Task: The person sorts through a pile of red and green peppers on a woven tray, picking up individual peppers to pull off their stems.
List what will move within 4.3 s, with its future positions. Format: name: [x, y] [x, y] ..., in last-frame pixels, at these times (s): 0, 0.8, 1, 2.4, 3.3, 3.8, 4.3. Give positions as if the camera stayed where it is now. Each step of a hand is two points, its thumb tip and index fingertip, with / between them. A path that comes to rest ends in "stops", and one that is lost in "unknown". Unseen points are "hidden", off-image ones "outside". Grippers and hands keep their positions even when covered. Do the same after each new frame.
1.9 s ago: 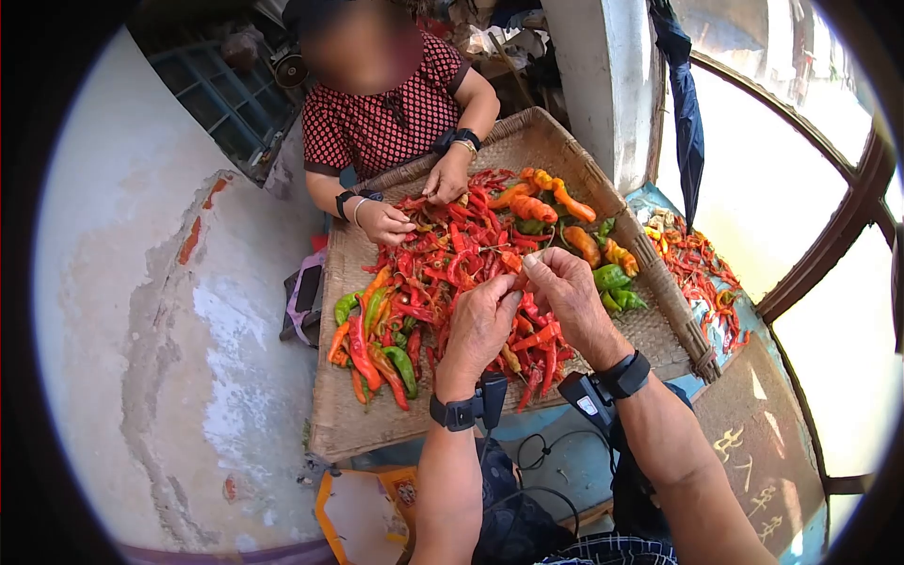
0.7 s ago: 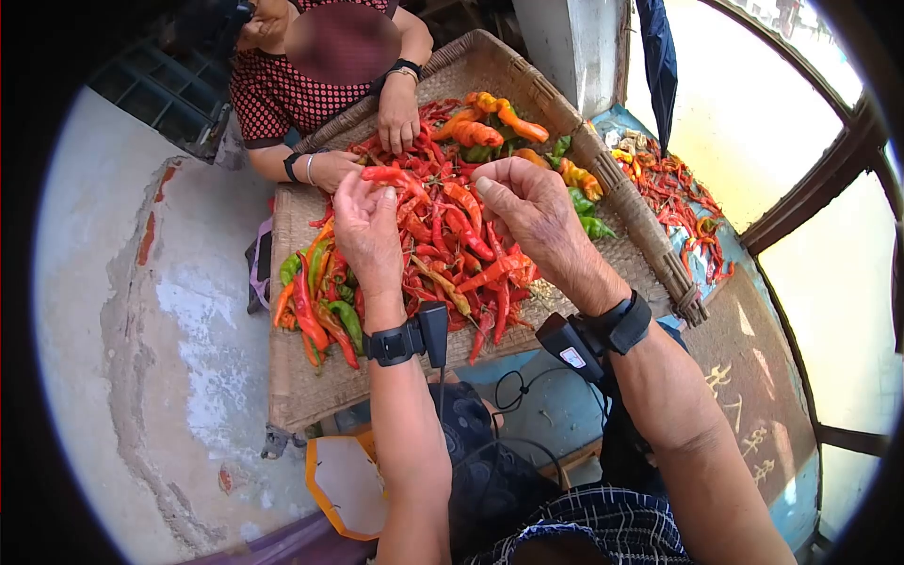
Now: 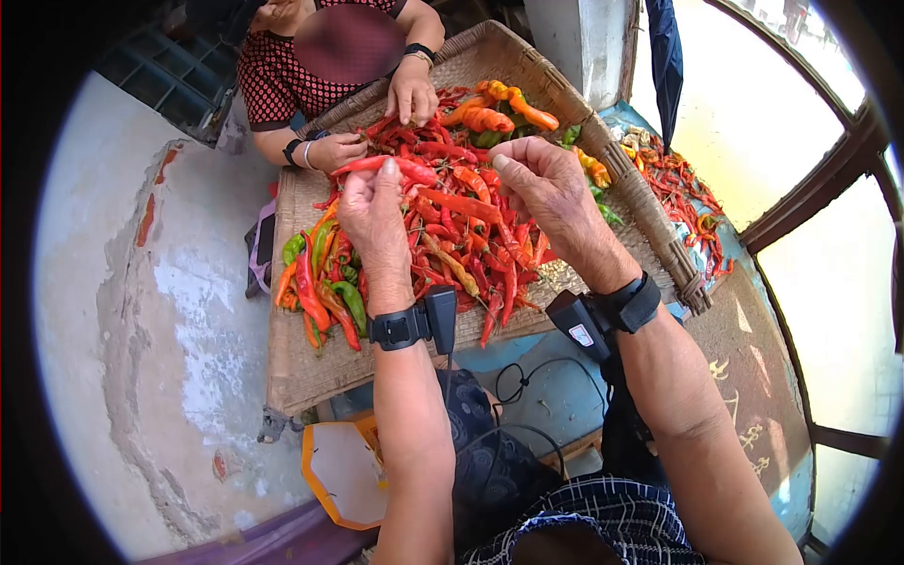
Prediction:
small red pepper: hidden [428, 208] [416, 190] hidden hidden hidden hidden
slender red pepper: hidden hidden hidden hidden [447, 218] [468, 225] hidden
left hand: [390, 160]/[389, 159] [424, 215]/[423, 201] [421, 206]/[411, 200] [420, 199]/[421, 190] [451, 237]/[438, 210] [457, 216]/[452, 215] [432, 250]/[439, 224]
right hand: [499, 158]/[494, 169] [458, 174]/[456, 189] [463, 177]/[462, 189] [493, 199]/[498, 206] [495, 205]/[498, 214] [493, 213]/[497, 215] [491, 220]/[495, 222]

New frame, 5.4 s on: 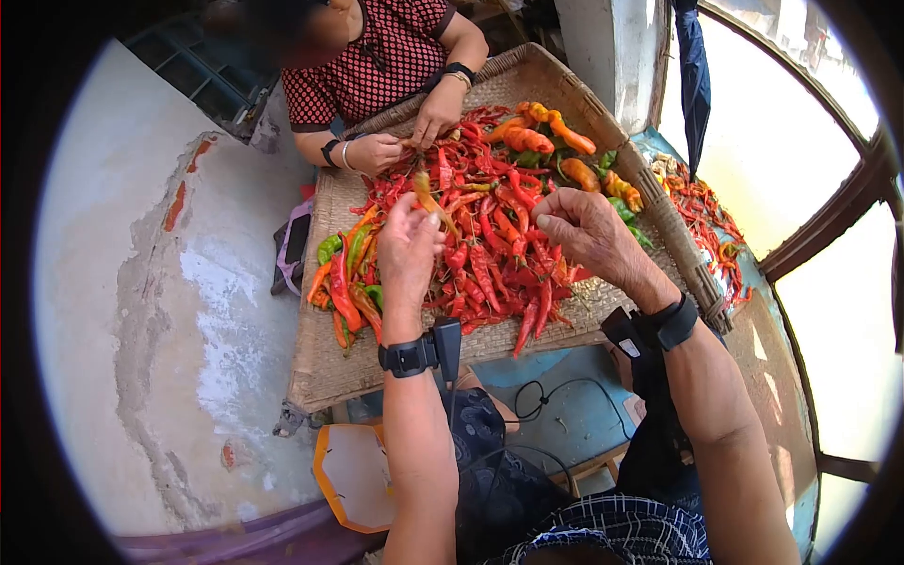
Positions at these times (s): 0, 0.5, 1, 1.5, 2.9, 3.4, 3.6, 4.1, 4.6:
withered yellow-brown pepper: [428, 198] [441, 167] [441, 167] [441, 167] [441, 167] [441, 167] [441, 167] hidden hidden
plump orange pepper: hidden hidden hidden [519, 227] [528, 223] [489, 162] stops
long red pepper: hidden hidden hidden hidden hidden hidden hidden [468, 211] [429, 198]
long orange-red pepper: hidden hidden hidden hidden hidden hidden hidden [493, 209] [502, 185]
left hand: [438, 218]/[420, 207] [523, 239]/[515, 233] [479, 222]/[475, 195] [503, 224]/[502, 221] [505, 215]/[505, 215] [488, 242]/[492, 213] [486, 261]/[501, 239] [496, 219]/[501, 222] [448, 204]/[443, 197]
right hand: [543, 221]/[546, 224] [555, 202]/[556, 205] [549, 208]/[550, 210] [555, 209]/[556, 211] [560, 202]/[561, 205] [550, 209]/[552, 209] [550, 209]/[552, 210] [540, 215]/[545, 207] [524, 222]/[530, 219]

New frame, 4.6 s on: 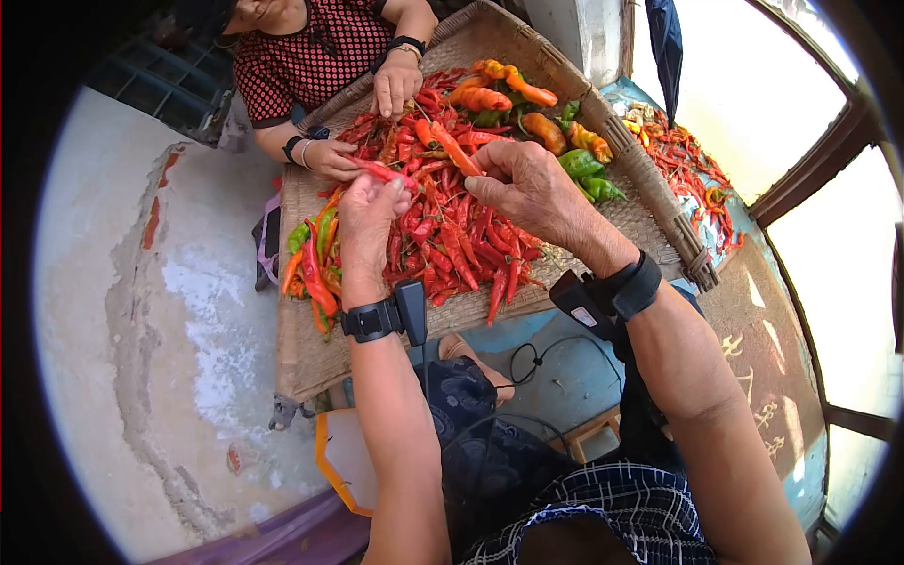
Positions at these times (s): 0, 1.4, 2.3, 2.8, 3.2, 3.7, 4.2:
long orange-red pepper: [453, 148] [387, 153] [387, 153] [387, 153] [387, 153] hidden hidden
curved glossy red pepper: hidden hidden [409, 210] [406, 253] [411, 235] [355, 157] [381, 180]
left hand: [400, 176]/[398, 169] [422, 233]/[405, 223] [378, 199]/[391, 202] [402, 233]/[404, 236] [390, 211]/[398, 200] [337, 183]/[338, 173] [395, 225]/[387, 221]
right hand: [474, 184]/[482, 181] [405, 223]/[406, 232] [422, 232]/[417, 208] [443, 197]/[443, 182] [446, 240]/[438, 224] [449, 216]/[454, 212] [443, 219]/[449, 215]

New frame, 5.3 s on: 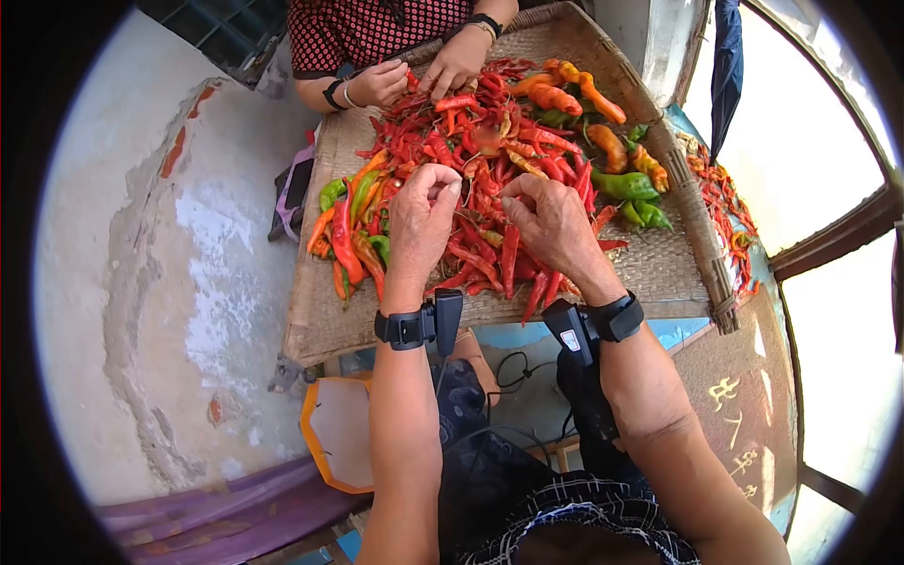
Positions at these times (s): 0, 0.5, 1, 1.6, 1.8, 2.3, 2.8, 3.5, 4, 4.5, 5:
pointed red pepper: hidden hidden hidden hidden hidden hidden hidden [507, 202] [387, 122] hidden hidden
left hand: [460, 197]/[458, 186] [448, 165]/[450, 165] [463, 208]/[467, 208] [478, 214]/[465, 214] [480, 197]/[469, 201] [507, 223]/[493, 219] [468, 202]/[469, 199] [505, 208]/[499, 196] [397, 160]/[371, 152] [466, 256]/[472, 241] [513, 215]/[504, 193]
right hand: [508, 204]/[510, 200] [510, 198]/[510, 192] [532, 164]/[532, 158] [517, 179]/[517, 175] [522, 178]/[522, 175] [518, 182]/[518, 179] [523, 176]/[520, 173] [529, 173]/[526, 169] [514, 182]/[515, 178] [508, 188]/[509, 184] [559, 150]/[552, 147]

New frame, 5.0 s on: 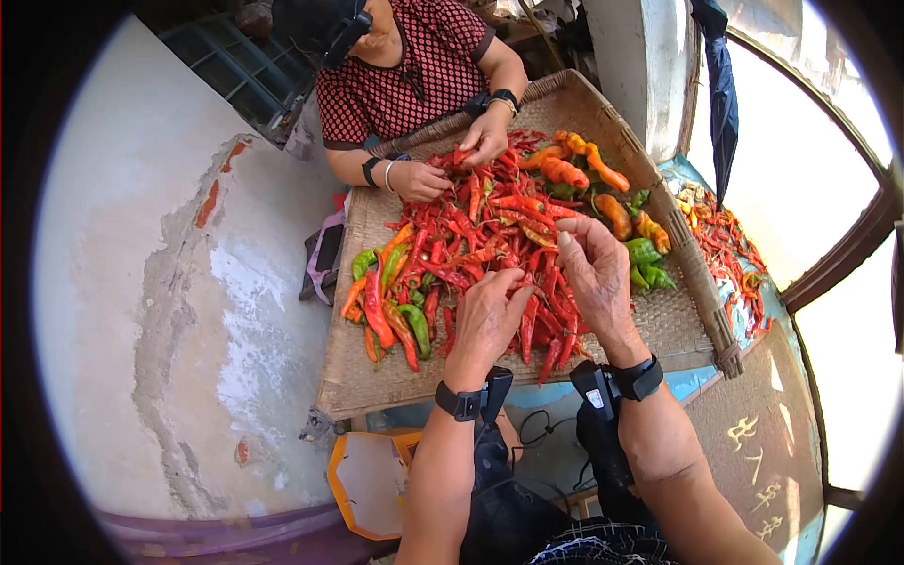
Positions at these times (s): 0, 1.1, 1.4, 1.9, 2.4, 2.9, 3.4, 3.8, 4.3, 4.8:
wrinkled dark red pepper: hidden hidden [517, 271] [508, 267] [494, 285] hidden hidden hidden hidden hidden
broad red pepper: hidden hidden hidden hidden hidden [525, 257] [505, 275] [506, 273] [502, 275] [496, 246]
left hand: [528, 292]/[519, 272] [505, 269]/[493, 251] [510, 276]/[502, 253] [490, 265]/[491, 261] [488, 290]/[488, 290] [520, 260]/[518, 264] [452, 225]/[439, 218] [506, 271]/[503, 277] [473, 249]/[464, 239] [495, 247]/[486, 234]
right hand: [565, 235]/[559, 231] [534, 281]/[533, 250] [533, 294]/[533, 268] [539, 273]/[545, 258] [539, 271]/[547, 263] [531, 280]/[538, 271] [534, 273]/[542, 265] [524, 291]/[532, 284] [538, 266]/[539, 261] [541, 259]/[542, 256]

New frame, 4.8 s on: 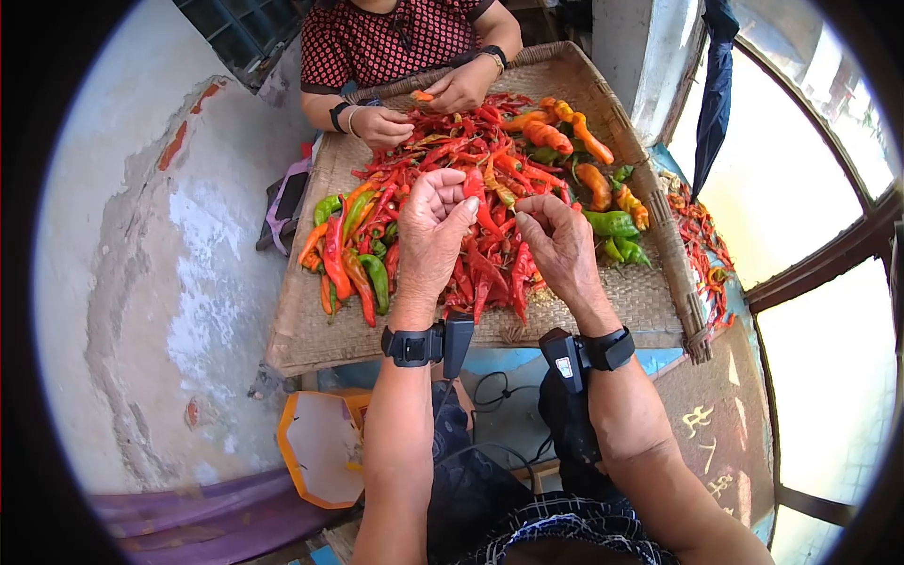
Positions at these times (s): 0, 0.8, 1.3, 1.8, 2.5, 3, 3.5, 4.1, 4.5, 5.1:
long red pepper: hidden [495, 243] [439, 170] hidden hidden hidden hidden hidden hidden hidden
bright red pepper: hidden hidden hidden [464, 227] [368, 195] hidden hidden hidden hidden hidden
wrinkled orange pepper: hidden hidden hidden hidden hidden hidden [479, 228] [510, 217] [504, 249] hidden
left hand: [474, 196]/[466, 181] [468, 249]/[470, 238] [401, 184]/[393, 169] [467, 234]/[453, 225] [428, 188]/[406, 171] [477, 238]/[470, 231] [455, 229]/[459, 223] [487, 247]/[486, 238] [496, 267]/[492, 266] [441, 293]/[453, 277]
right hand: [521, 215]/[522, 213] [521, 219]/[522, 214] [526, 214]/[525, 211] [520, 219]/[520, 215] [519, 221]/[520, 216] [518, 222]/[518, 215] [502, 218]/[499, 212] [508, 217]/[518, 232] [528, 204]/[531, 192] [515, 218]/[511, 210]

